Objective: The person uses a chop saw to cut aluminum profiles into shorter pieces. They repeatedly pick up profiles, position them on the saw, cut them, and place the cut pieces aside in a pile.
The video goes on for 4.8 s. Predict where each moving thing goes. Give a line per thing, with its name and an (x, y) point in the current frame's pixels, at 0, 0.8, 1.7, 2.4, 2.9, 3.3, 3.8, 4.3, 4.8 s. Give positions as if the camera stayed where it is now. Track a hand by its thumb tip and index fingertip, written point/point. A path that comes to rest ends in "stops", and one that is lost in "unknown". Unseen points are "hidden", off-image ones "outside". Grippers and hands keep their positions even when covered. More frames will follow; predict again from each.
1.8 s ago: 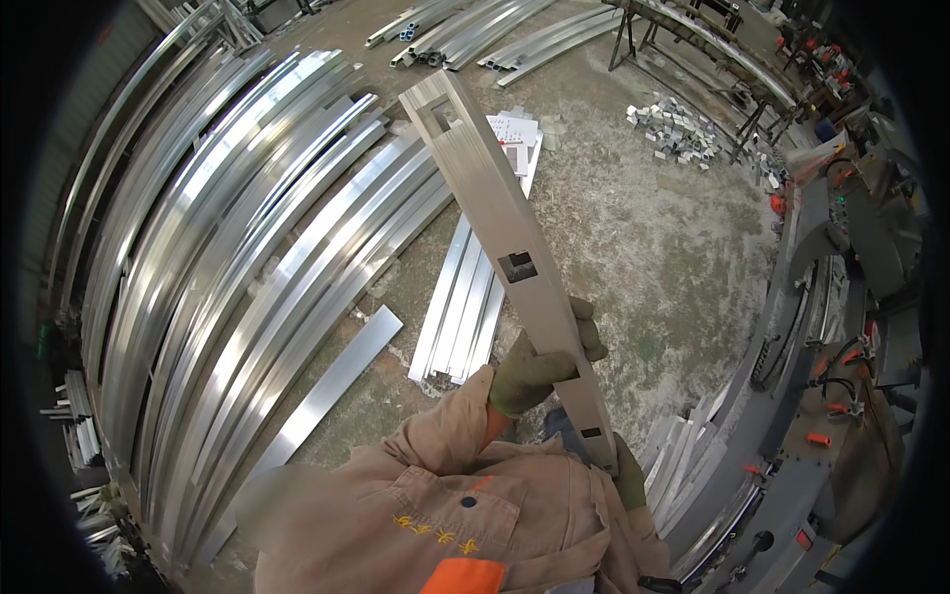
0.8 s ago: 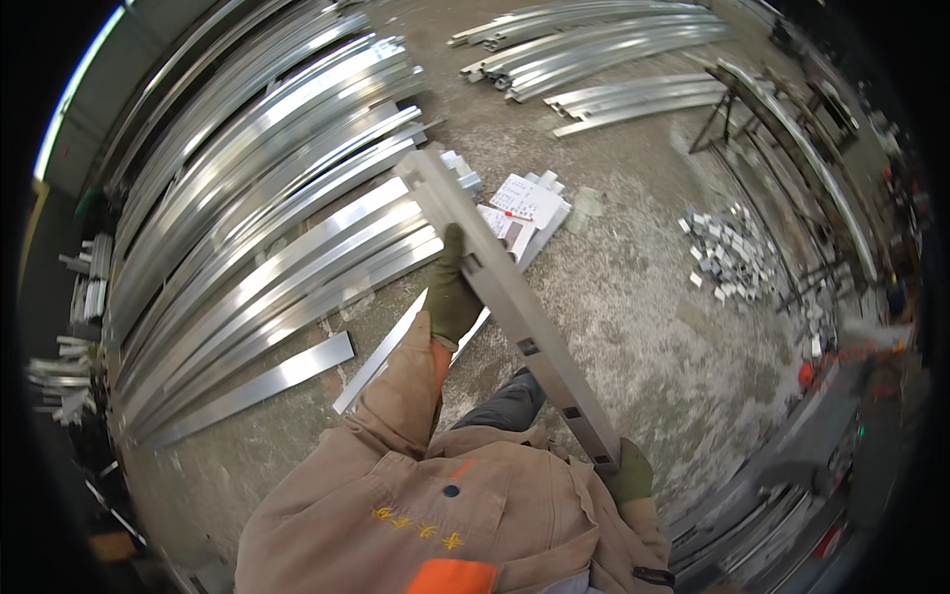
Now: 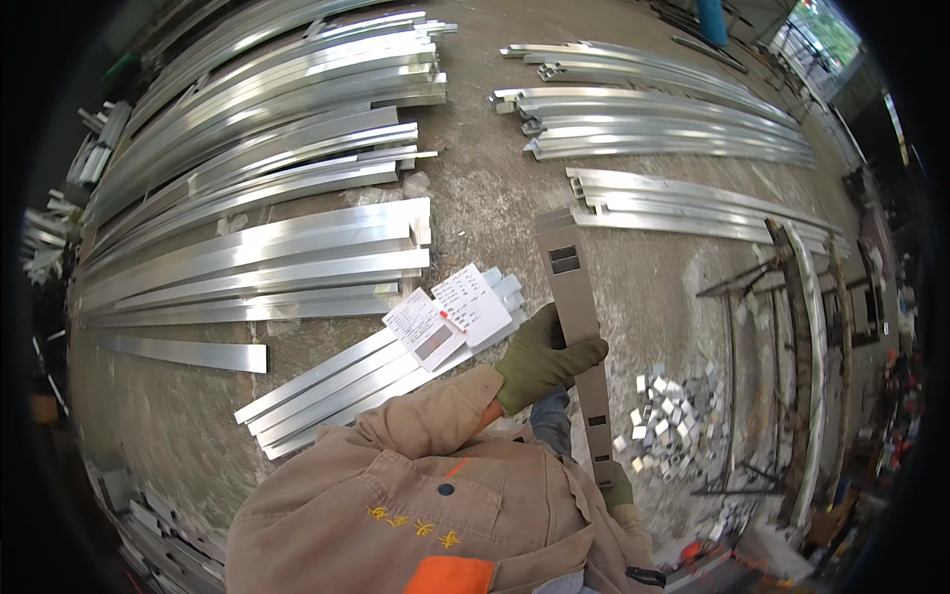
long aluminum profile with square holes: (588, 371) (627, 179) (524, 37) outside outside outside outside outside outside
left hand: (601, 344)/(588, 319) (609, 126)/(589, 125) (494, 17)/(494, 27) outside outside outside outside outside outside
right hand: (588, 482)/(601, 463) (689, 287)/(676, 280) (582, 65)/(576, 68) outside outside outside outside outside outside

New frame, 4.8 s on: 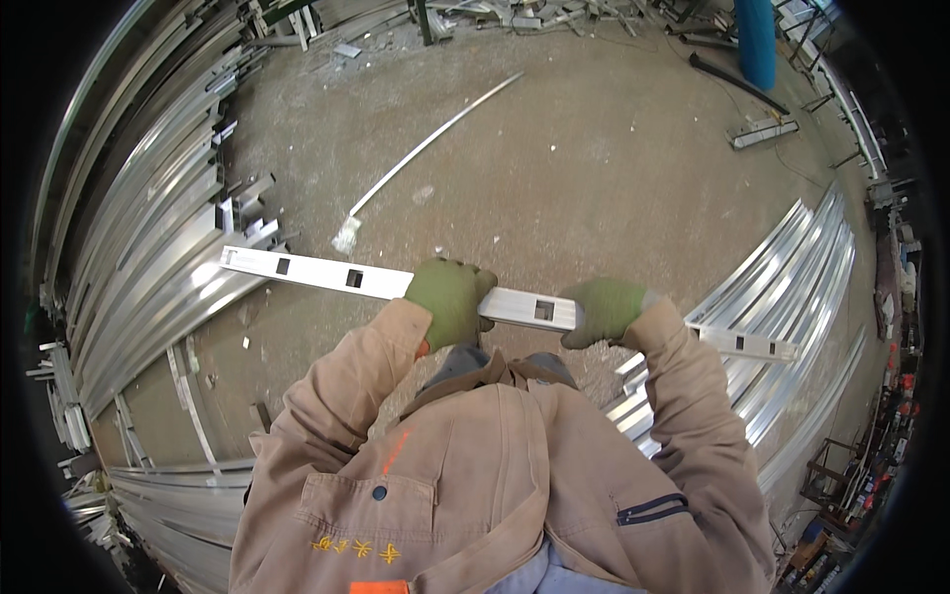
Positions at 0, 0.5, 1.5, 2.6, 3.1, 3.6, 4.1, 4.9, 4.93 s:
long aluminum profile with square holes: (540, 310) (607, 145) outside outside outside outside outside outside outside
left hand: (485, 327)/(479, 296) (470, 118)/(477, 97) outside outside outside outside outside stops
right hand: (570, 347)/(567, 321) (649, 165)/(642, 147) outside outside outside outside outside outside outside

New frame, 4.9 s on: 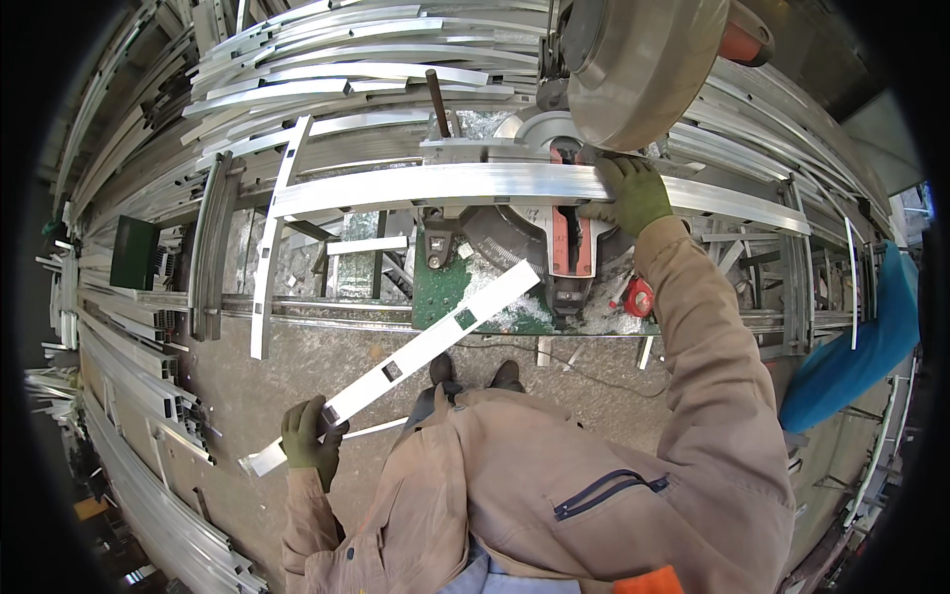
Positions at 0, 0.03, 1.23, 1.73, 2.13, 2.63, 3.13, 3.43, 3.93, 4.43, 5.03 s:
short aluminum profile with square holes: (393, 370) (394, 369) (428, 359) (416, 231) (423, 164) (428, 173) (427, 179) (430, 180) (432, 182) (435, 181) (496, 217)
left hand: (343, 426)/(319, 400) (342, 423)/(319, 396) (354, 408)/(338, 370) (384, 260)/(377, 210) (288, 197)/(258, 168) (310, 201)/(297, 156) (307, 201)/(303, 162) (306, 201)/(304, 156) (303, 203)/(304, 149) (305, 199)/(305, 144) (295, 203)/(290, 139)
right hand: (584, 214)/(602, 159) (583, 214)/(601, 158) (585, 185)/(589, 157) (579, 257)/(584, 197) (621, 218)/(630, 174) (600, 212)/(614, 173) (600, 213)/(617, 175) (602, 208)/(623, 175) (612, 214)/(629, 177) stops

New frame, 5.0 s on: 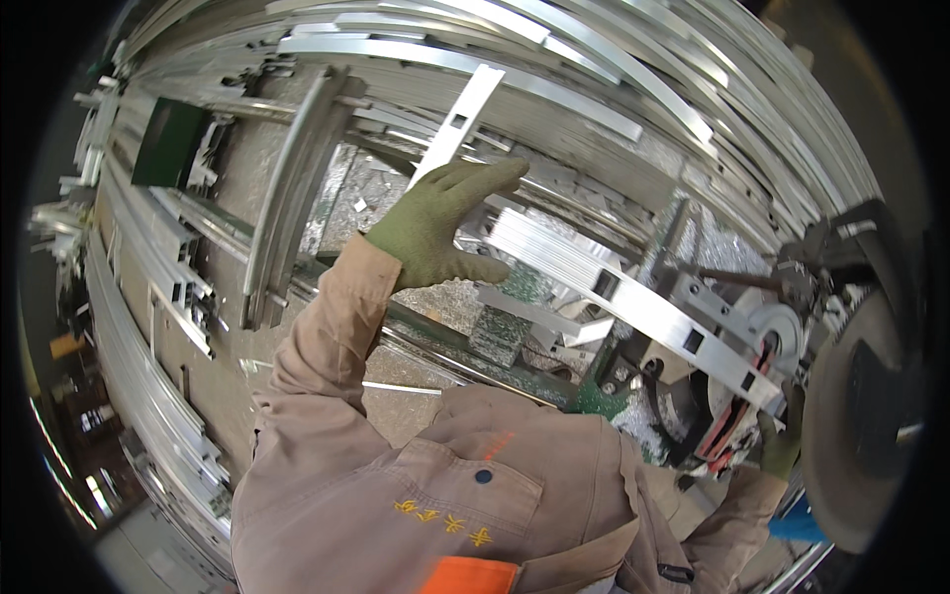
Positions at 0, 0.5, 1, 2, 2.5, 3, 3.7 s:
short aluminum profile with square holes: (661, 319) (659, 302) (635, 385) (649, 384) (630, 400) (620, 486) (726, 588)
left hand: (499, 281)/(523, 165) (509, 272)/(525, 196) (473, 320)/(478, 266) (503, 337)/(496, 268) (442, 304)/(443, 256) (531, 306)/(539, 290) (664, 571)/(685, 553)
right hand: (760, 415)/(787, 386) (767, 418)/(797, 385) (748, 457)/(775, 430) (751, 466)/(778, 439) (723, 477)/(751, 457) (642, 555)/(668, 546) (684, 580)/(686, 572)

